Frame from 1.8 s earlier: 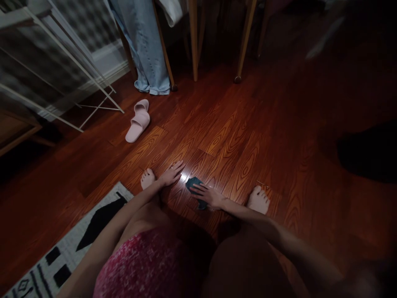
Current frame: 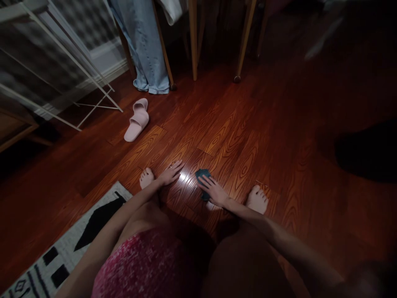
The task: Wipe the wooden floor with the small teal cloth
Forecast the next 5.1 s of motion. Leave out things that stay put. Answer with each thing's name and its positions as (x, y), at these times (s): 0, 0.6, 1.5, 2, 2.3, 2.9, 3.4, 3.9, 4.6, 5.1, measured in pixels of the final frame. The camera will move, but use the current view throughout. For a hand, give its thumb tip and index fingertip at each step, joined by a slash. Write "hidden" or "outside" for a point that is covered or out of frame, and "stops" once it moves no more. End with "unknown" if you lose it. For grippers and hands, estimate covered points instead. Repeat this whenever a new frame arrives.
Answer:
small teal cloth: (203, 180) (213, 174) (201, 180) (198, 186) (215, 172) (212, 172) (208, 176) (206, 177) (211, 174) (213, 174)
right hand: (208, 198)/(196, 184) (212, 190)/(204, 173) (207, 195)/(194, 183) (205, 202)/(192, 191) (213, 188)/(205, 172) (212, 189)/(204, 174) (211, 192)/(200, 178) (210, 194)/(198, 180) (212, 191)/(203, 176) (214, 190)/(204, 176)

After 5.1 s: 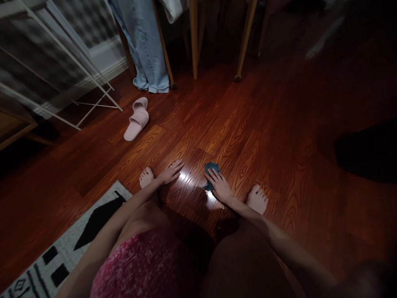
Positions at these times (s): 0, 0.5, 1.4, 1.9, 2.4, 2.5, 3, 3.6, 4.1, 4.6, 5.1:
small teal cloth: (212, 173) (210, 174) (205, 178) (205, 179) (207, 177) (207, 177) (208, 177) (208, 176) (206, 177) stops
right hand: (213, 189)/(204, 175) (212, 190)/(202, 176) (210, 195)/(198, 182) (210, 195)/(199, 182) (210, 194)/(199, 181) (210, 193)/(199, 180) (211, 193)/(200, 180) (212, 191)/(202, 178) (211, 193)/(200, 181) (211, 193)/(200, 181) (210, 195)/(198, 184)

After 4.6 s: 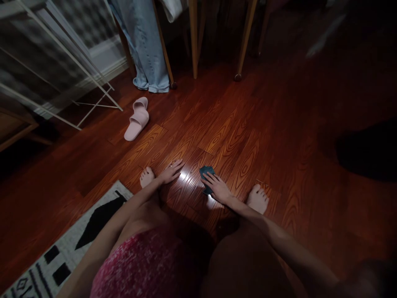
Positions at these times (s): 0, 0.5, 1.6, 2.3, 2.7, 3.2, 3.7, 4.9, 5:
small teal cloth: (207, 177) (205, 179) (206, 178) (255, 161) (246, 164) (209, 173) (207, 180) (213, 174) (207, 179)
right hand: (211, 193)/(200, 180) (211, 195)/(199, 183) (212, 193)/(200, 182) (247, 169)/(247, 156) (236, 172)/(240, 158) (214, 188)/(203, 174) (214, 197)/(200, 184) (216, 191)/(205, 176) (214, 197)/(200, 184)

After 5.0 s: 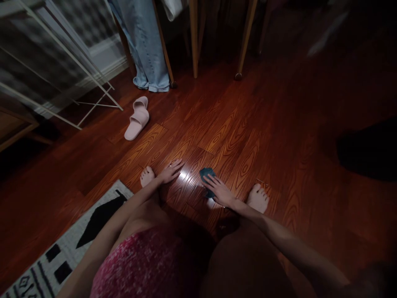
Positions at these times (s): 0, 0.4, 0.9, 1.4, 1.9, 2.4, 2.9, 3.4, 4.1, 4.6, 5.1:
small teal cloth: (208, 179) (210, 174) (201, 183) (202, 184) (209, 178) stops
right hand: (214, 197)/(201, 183) (214, 191)/(202, 177) (211, 199)/(196, 189) (212, 201)/(197, 190) (215, 196)/(201, 183) stops

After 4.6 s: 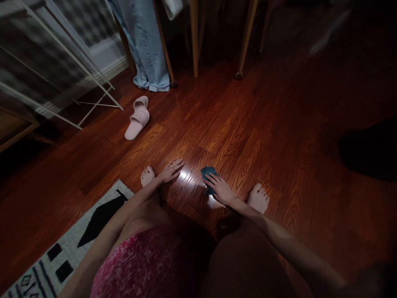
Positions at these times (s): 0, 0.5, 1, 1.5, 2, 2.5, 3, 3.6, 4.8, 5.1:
small teal cloth: (209, 177) (208, 179) (207, 180) (209, 177) (209, 178) (209, 178) (210, 176) (221, 164) (214, 167) (197, 179)
right hand: (215, 195)/(203, 182) (215, 196)/(202, 183) (215, 196)/(202, 184) (215, 194)/(203, 182) (215, 194)/(203, 183) (215, 194)/(203, 183) (216, 193)/(204, 181) (221, 178)/(215, 162) (208, 181)/(205, 169) (196, 195)/(188, 176)

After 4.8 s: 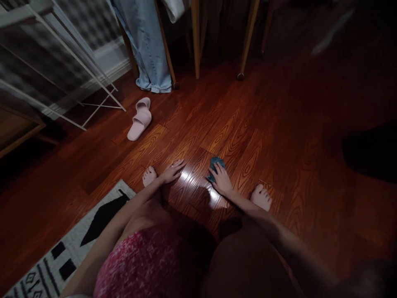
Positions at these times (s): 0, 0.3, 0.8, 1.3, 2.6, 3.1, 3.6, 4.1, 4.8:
small teal cloth: (216, 168) (199, 180) (198, 187) (207, 176) (200, 185) (204, 175) (195, 184) (195, 189) (263, 159)
right hand: (210, 182)/(207, 169) (197, 196)/(190, 176) (203, 203)/(189, 187) (206, 190)/(199, 171) (203, 202)/(191, 186) (207, 191)/(196, 175) (202, 198)/(188, 188) (202, 204)/(187, 194) (255, 167)/(257, 154)

